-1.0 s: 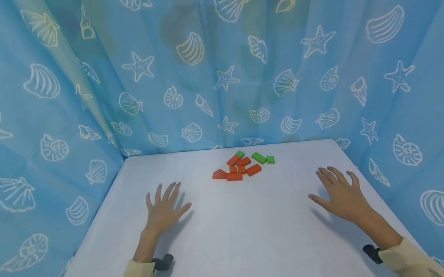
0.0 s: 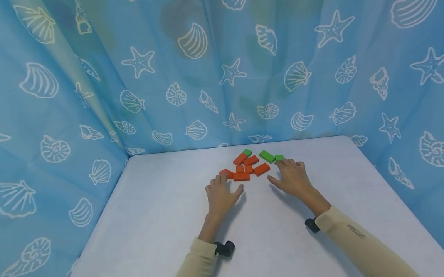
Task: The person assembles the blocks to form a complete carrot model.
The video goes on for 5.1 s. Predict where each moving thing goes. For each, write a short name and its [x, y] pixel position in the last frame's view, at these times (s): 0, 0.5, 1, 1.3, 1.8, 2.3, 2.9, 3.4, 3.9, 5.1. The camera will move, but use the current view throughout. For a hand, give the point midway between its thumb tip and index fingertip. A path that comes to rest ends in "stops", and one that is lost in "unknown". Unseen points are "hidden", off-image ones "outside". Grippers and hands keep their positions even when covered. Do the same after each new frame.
orange rectangular block: [241, 176] [241, 176] [241, 179] [244, 191] [238, 201] stops
orange rectangular block: [262, 169] [262, 169] [262, 169] [262, 169] [260, 168] [260, 168] [259, 177] [251, 196] [247, 198] [246, 199]
left hand: [238, 179] [245, 176] [245, 177] [246, 190] [241, 198] stops
right hand: [274, 169] [268, 167] [268, 167] [268, 166] [264, 167] [264, 170] [262, 177] [253, 195] [249, 197] [255, 164]

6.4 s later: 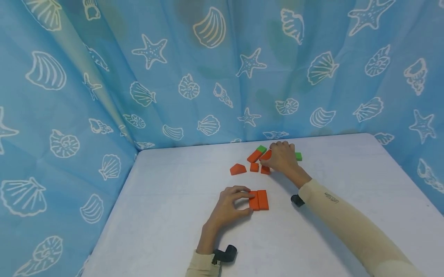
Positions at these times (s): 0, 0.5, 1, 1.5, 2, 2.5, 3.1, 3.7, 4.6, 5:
orange rectangular block: [266, 156] [275, 164] [275, 183] [275, 195] [274, 201] stops
small orange square block: [265, 170] [265, 170] [265, 170] [265, 170] [265, 170] [265, 170] [265, 170] [265, 169] [268, 192] [264, 204]
right hand: [269, 155] [274, 163] [274, 180] [273, 193] [272, 197] [272, 194] [270, 168] [269, 168] [271, 190] [268, 202]

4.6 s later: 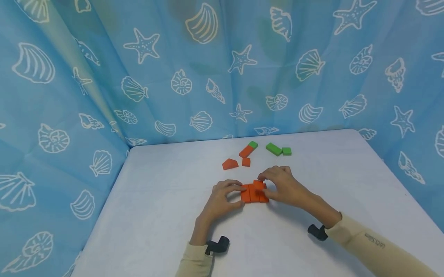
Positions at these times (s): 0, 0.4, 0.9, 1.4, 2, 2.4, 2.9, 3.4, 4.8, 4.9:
small orange square block: [259, 185] [255, 196] [254, 203] [254, 206] stops
small orange square block: [246, 162] [246, 162] [246, 162] [246, 162] [246, 162] [246, 162] [246, 162] [247, 161] [265, 203] [266, 204]
right hand: [262, 183] [259, 195] [258, 202] [258, 203] [256, 172] [252, 159] [251, 160] [251, 161] [269, 201] [269, 202]

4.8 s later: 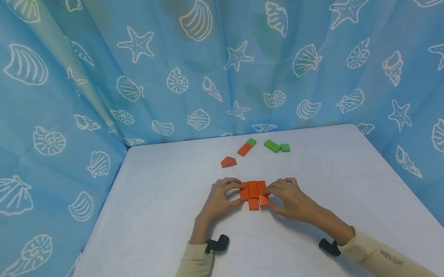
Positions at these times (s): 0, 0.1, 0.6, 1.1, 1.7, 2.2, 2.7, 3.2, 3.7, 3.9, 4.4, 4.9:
orange rectangular block: [244, 149] [244, 149] [244, 149] [244, 149] [244, 149] [244, 149] [245, 150] [244, 150] [249, 152] [252, 156] [259, 172] [262, 190]
right hand: [267, 198] [267, 199] [267, 201] [264, 199] [260, 167] [253, 150] [250, 146] [248, 147] [253, 151] [256, 155] [264, 172] [268, 189]

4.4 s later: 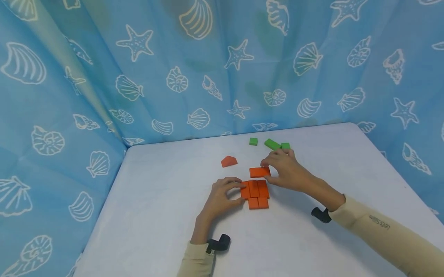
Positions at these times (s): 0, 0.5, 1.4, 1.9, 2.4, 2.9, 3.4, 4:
orange rectangular block: [259, 172] [263, 190] [263, 210] [262, 213] stops
right hand: [264, 171] [269, 189] [267, 208] [266, 210] [266, 210] [271, 180] [271, 158] [238, 156]

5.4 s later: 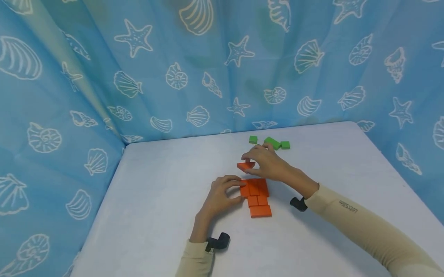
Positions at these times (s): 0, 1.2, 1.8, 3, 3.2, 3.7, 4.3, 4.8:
orange triangular block: [246, 166] [262, 215] [262, 219] stops
green rectangular block: [273, 143] [273, 143] [273, 143] [271, 143] [271, 143] [258, 160] [252, 174] [253, 175]
right hand: [246, 165] [263, 211] [263, 214] [275, 142] [274, 144] [262, 158] [256, 170] [256, 149]

